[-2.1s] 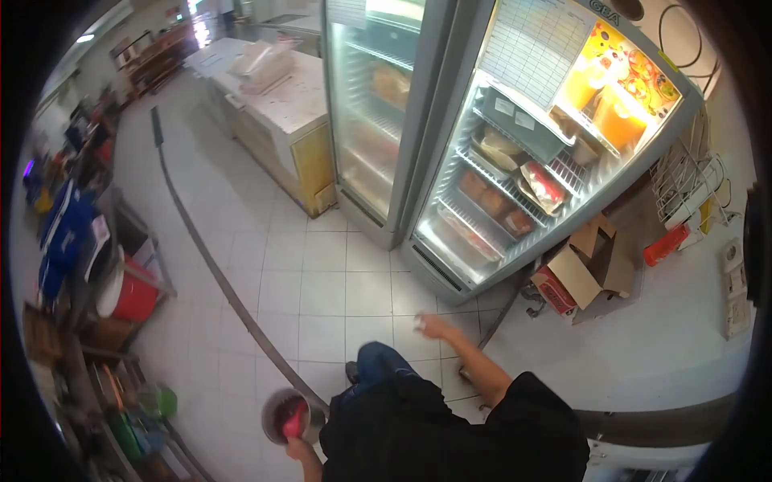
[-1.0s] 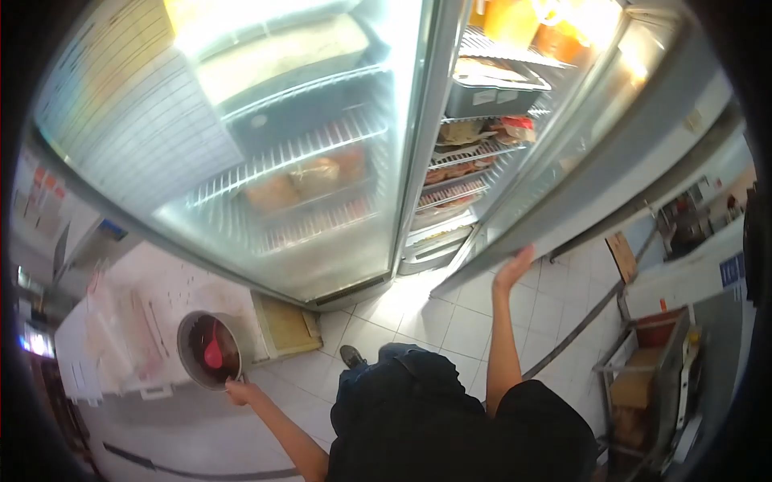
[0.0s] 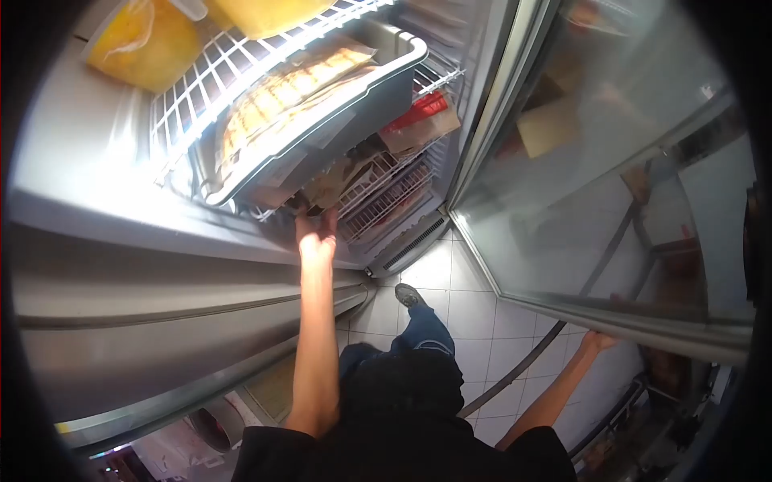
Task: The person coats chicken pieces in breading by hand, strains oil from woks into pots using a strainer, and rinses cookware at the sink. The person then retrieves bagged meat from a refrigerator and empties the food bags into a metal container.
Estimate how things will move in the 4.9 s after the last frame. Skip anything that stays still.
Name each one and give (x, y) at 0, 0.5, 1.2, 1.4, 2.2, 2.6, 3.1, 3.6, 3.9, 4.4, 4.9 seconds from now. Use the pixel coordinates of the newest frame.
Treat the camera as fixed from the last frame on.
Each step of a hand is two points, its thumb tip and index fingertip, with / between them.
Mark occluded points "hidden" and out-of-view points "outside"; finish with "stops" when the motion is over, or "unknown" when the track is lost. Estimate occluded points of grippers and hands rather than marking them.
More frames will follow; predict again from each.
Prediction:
clear bag for yellow marinated meat: (334, 183) (332, 183) (328, 193) (357, 203) (378, 289) (269, 438) (179, 472) (155, 454) (161, 449) (163, 450) (166, 442)
left hand: (303, 203)/(310, 199) (294, 196)/(296, 195) (309, 214)/(297, 222) (308, 219)/(306, 224) (325, 293)/(340, 273) (275, 436)/(276, 413) (188, 463)/(179, 459) (162, 450)/(163, 452) (160, 443)/(161, 446) (157, 429)/(157, 431) (140, 448)/(145, 448)
right hand: (631, 317)/(630, 298) (497, 271)/(494, 265) (339, 187)/(338, 172) (379, 190)/(374, 174) (393, 315)/(396, 275) (254, 461)/(244, 446) (183, 467)/(175, 460) (166, 444)/(146, 427) (177, 445)/(175, 436) (186, 460)/(188, 461) (183, 410)/(192, 412)

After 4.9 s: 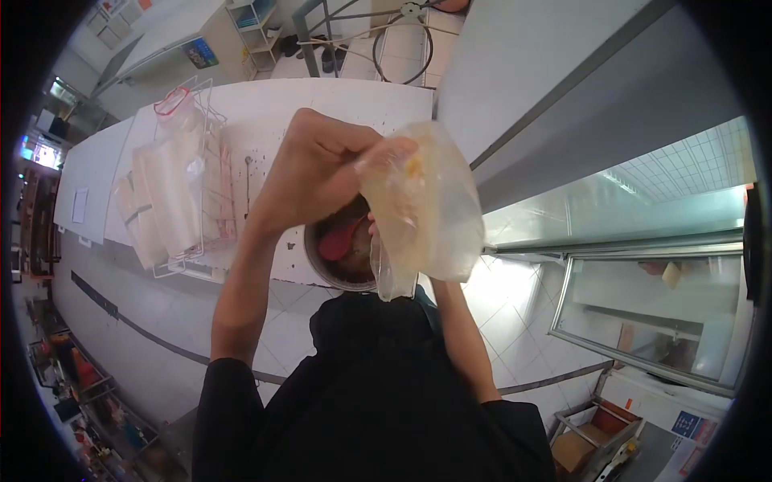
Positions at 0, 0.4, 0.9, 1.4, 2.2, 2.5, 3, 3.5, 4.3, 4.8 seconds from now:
clear bag for yellow marinated meat: (419, 207) (341, 225) (374, 233) (365, 230) (355, 232) (348, 226) (356, 235) (347, 242) (342, 236) (347, 234)
left hand: (393, 153)/(378, 167) (305, 165)/(318, 178) (300, 233)/(306, 230) (300, 248)/(302, 245) (307, 248)/(309, 245) (312, 244)/(313, 244) (316, 239)/(316, 243) (305, 234)/(307, 233) (335, 245)/(329, 242) (322, 201)/(323, 232)
right hand: (434, 192)/(396, 201) (382, 194)/(344, 213) (414, 216)/(409, 219) (416, 197)/(426, 199) (382, 171)/(401, 204) (352, 178)/(377, 197) (365, 197)/(381, 225) (376, 204)/(380, 234) (366, 207)/(365, 243) (372, 193)/(373, 199)

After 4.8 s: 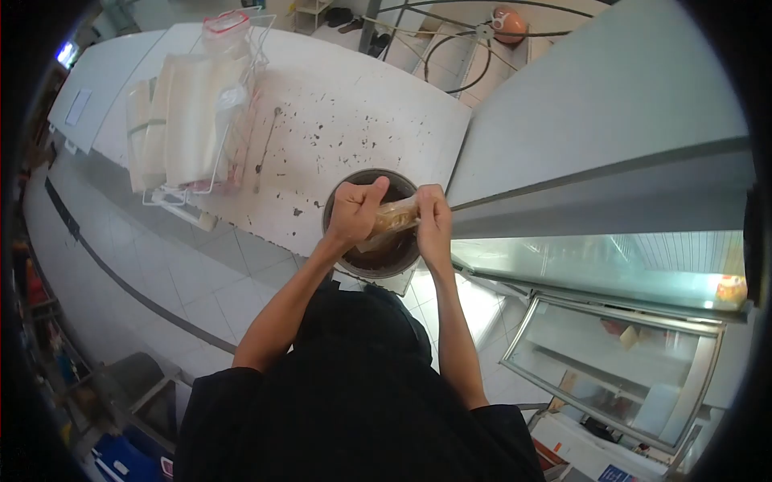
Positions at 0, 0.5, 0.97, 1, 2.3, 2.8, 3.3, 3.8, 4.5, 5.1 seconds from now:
clear bag for yellow marinated meat: (392, 218) (398, 221) (405, 226) (407, 224) (405, 212) (425, 238) (413, 229) (410, 237) (417, 230) (392, 234)
left hand: (383, 178)/(369, 208) (386, 166)/(378, 192) (425, 174)/(402, 191) (422, 172)/(400, 190) (367, 180)/(361, 183) (381, 208)/(377, 189) (400, 216)/(404, 211) (407, 207)/(408, 201) (421, 200)/(425, 189) (393, 202)/(397, 190)
right hand: (429, 187)/(423, 193) (432, 185)/(418, 196) (443, 191)/(417, 190) (445, 190)/(418, 190) (460, 194)/(438, 198) (490, 229)/(474, 215) (434, 217)/(440, 212) (435, 214)/(434, 210) (442, 207)/(448, 199) (418, 204)/(421, 198)

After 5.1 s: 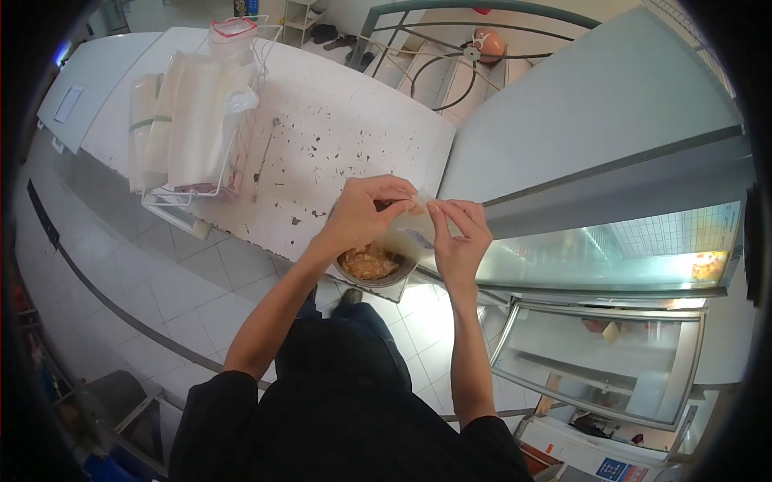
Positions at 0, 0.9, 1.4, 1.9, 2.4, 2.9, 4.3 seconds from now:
clear bag for yellow marinated meat: (410, 231) (430, 243) (423, 217) (439, 227) (476, 345) outside outside
left hand: (411, 203)/(414, 192) (438, 204)/(440, 181) (415, 180)/(423, 166) (365, 184)/(369, 175) (473, 325)/(483, 309) outside outside
right hand: (433, 205)/(437, 199) (461, 213)/(462, 210) (453, 202)/(456, 198) (506, 277)/(501, 263) (482, 403)/(484, 385) outside outside

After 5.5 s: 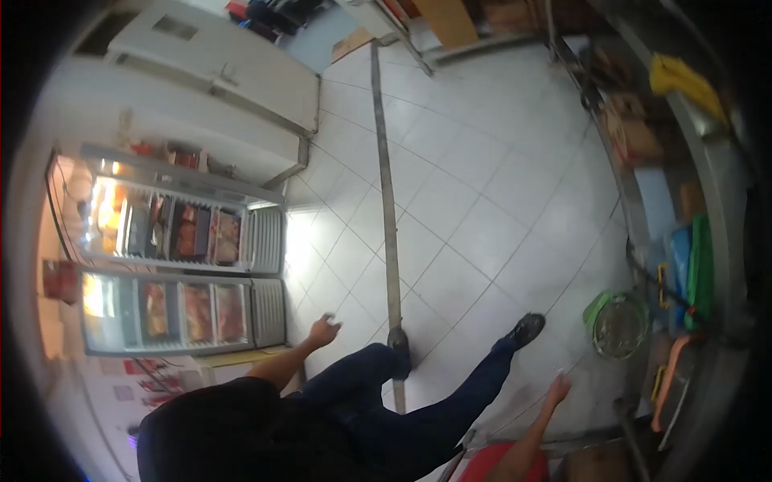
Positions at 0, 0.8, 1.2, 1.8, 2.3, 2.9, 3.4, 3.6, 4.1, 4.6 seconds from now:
left hand: (343, 324)/(338, 321) (251, 349)/(255, 348) (229, 280)/(235, 281) (217, 254)/(227, 248) (219, 252)/(221, 246) (223, 248)/(227, 248) (223, 250)/(225, 249) (224, 253)/(227, 252) (229, 251)/(230, 252) (233, 253)/(233, 251)
right hand: (561, 369)/(565, 372) (333, 300)/(343, 299) (274, 232)/(282, 232) (234, 227)/(239, 230) (226, 216)/(230, 218) (219, 209)/(228, 209) (231, 212)/(232, 213) (226, 214)/(230, 215) (237, 213)/(240, 214) (229, 220)/(222, 221)

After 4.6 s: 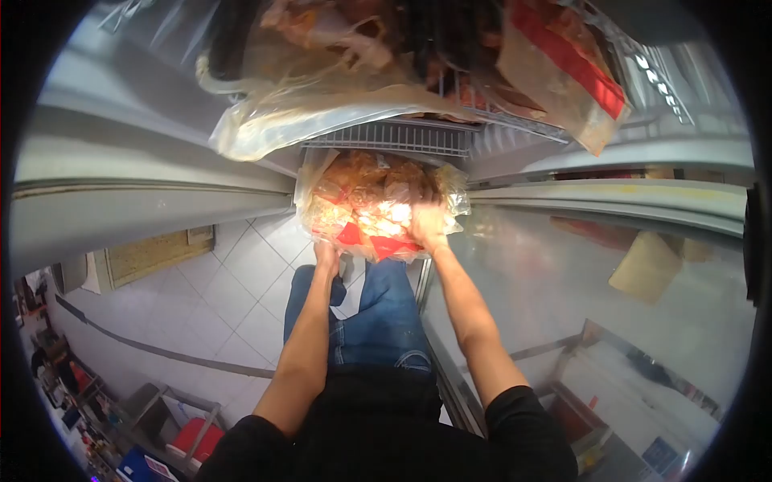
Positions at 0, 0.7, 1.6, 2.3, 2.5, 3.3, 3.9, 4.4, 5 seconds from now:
translucent plastic tub of bagged meat: (374, 205) (372, 205) (374, 221) (376, 224) (375, 217) (375, 217) (375, 217) (375, 205) (375, 200)
clear bag of orange meat pieces: (388, 218) (388, 218) (392, 222) (391, 224) (389, 228) (381, 227) (373, 248) (366, 247) (341, 255)
left hand: (326, 226)/(331, 224) (331, 218)/(327, 226) (317, 234)/(311, 237) (307, 225)/(297, 219) (331, 217)/(323, 201) (354, 226)/(344, 200) (369, 221)/(372, 216) (363, 217)/(365, 211) (335, 221)/(341, 218)
right hand: (413, 213)/(419, 184) (395, 189)/(412, 159) (400, 194)/(424, 181) (337, 231)/(332, 224) (340, 242)/(332, 231) (439, 199)/(442, 203) (385, 259)/(394, 263) (420, 212)/(423, 208) (427, 215)/(432, 222)

